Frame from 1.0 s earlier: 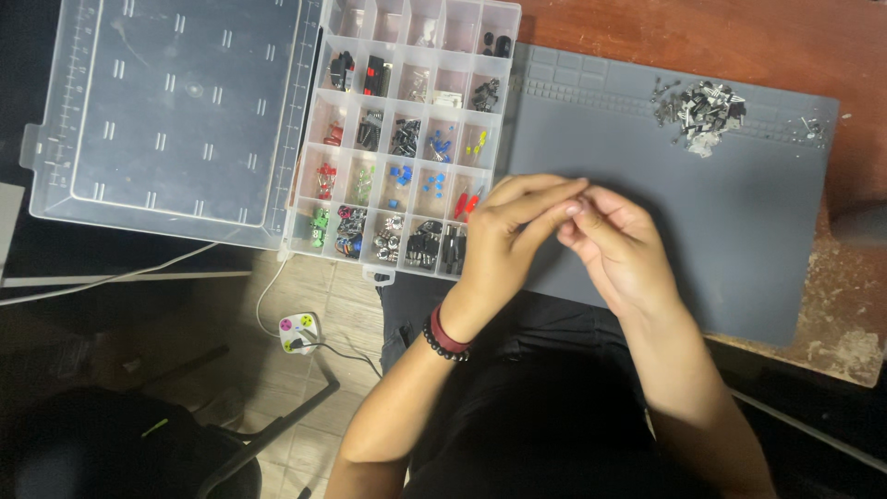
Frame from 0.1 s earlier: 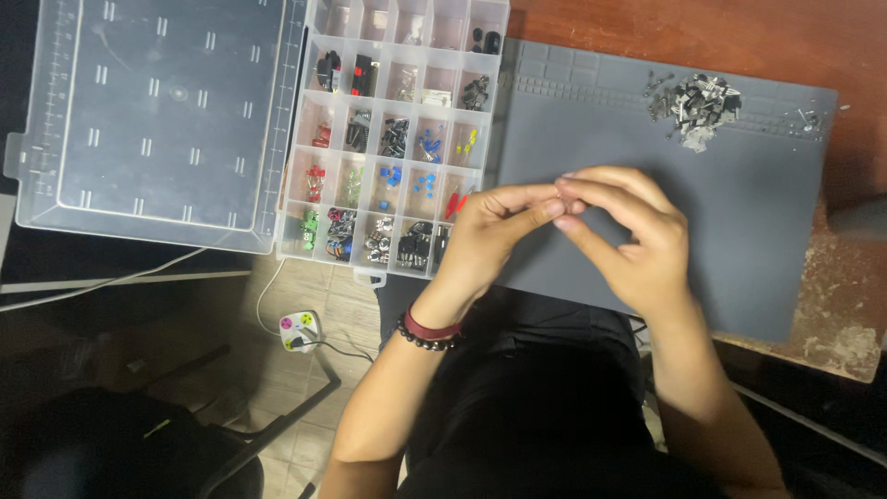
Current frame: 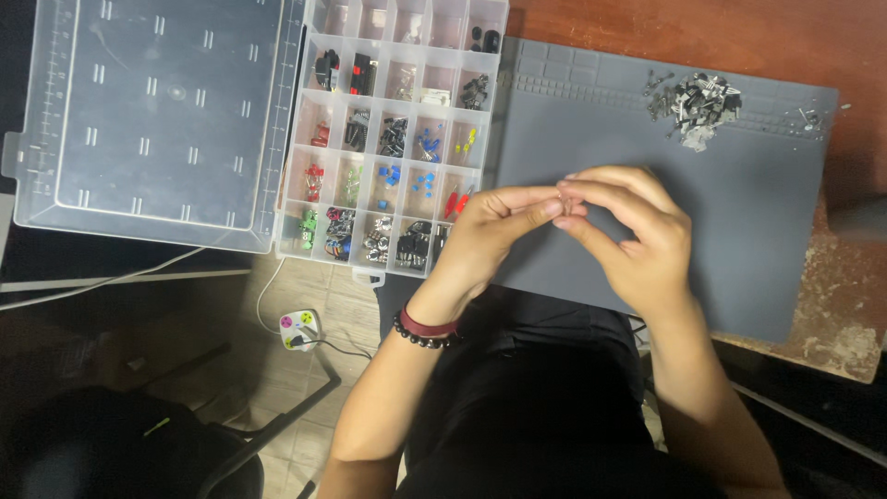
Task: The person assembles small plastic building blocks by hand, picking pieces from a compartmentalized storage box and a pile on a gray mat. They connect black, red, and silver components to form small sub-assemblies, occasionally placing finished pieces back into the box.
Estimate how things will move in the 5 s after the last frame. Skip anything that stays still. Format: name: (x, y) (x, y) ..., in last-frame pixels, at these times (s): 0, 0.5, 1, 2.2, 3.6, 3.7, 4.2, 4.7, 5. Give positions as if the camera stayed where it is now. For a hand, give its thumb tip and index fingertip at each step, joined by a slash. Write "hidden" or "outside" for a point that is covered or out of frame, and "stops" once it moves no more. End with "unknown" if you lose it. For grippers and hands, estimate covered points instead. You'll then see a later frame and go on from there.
small translucent plastic piece: (568, 207) (571, 204) (577, 205) (584, 218) (558, 212) (557, 209) (566, 191) (496, 117) (461, 80)
left hand: (567, 202)/(577, 186) (566, 206)/(571, 192) (570, 203)/(587, 195) (579, 218)/(601, 212) (557, 220)/(573, 214) (556, 219)/(567, 212) (566, 208)/(563, 192) (412, 19)/(402, 14) (417, 26)/(414, 10)
right hand: (557, 215)/(564, 186) (556, 216)/(567, 179) (564, 216)/(576, 185) (574, 231)/(585, 206) (546, 225)/(560, 199) (549, 225)/(557, 200) (571, 214)/(587, 184) (720, 201)/(722, 190) (729, 183)/(739, 171)

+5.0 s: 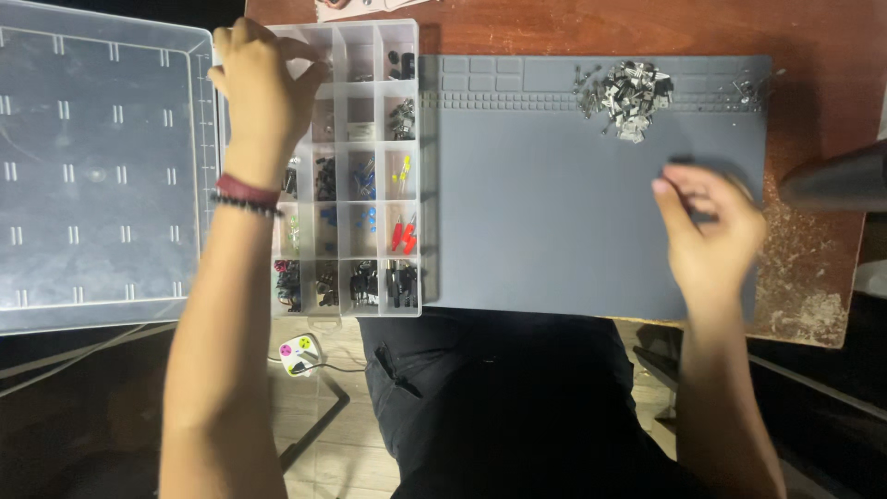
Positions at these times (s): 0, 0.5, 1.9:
small translucent plastic piece: (371, 123) (318, 72) (318, 72)
small translucent plastic piece: hidden (631, 139) (505, 233)
left hand: (326, 67)/(319, 52) (392, 160)/(392, 149) (491, 247)/(496, 221)
right hand: (662, 182)/(670, 169) (621, 146)/(627, 129) (515, 228)/(520, 215)

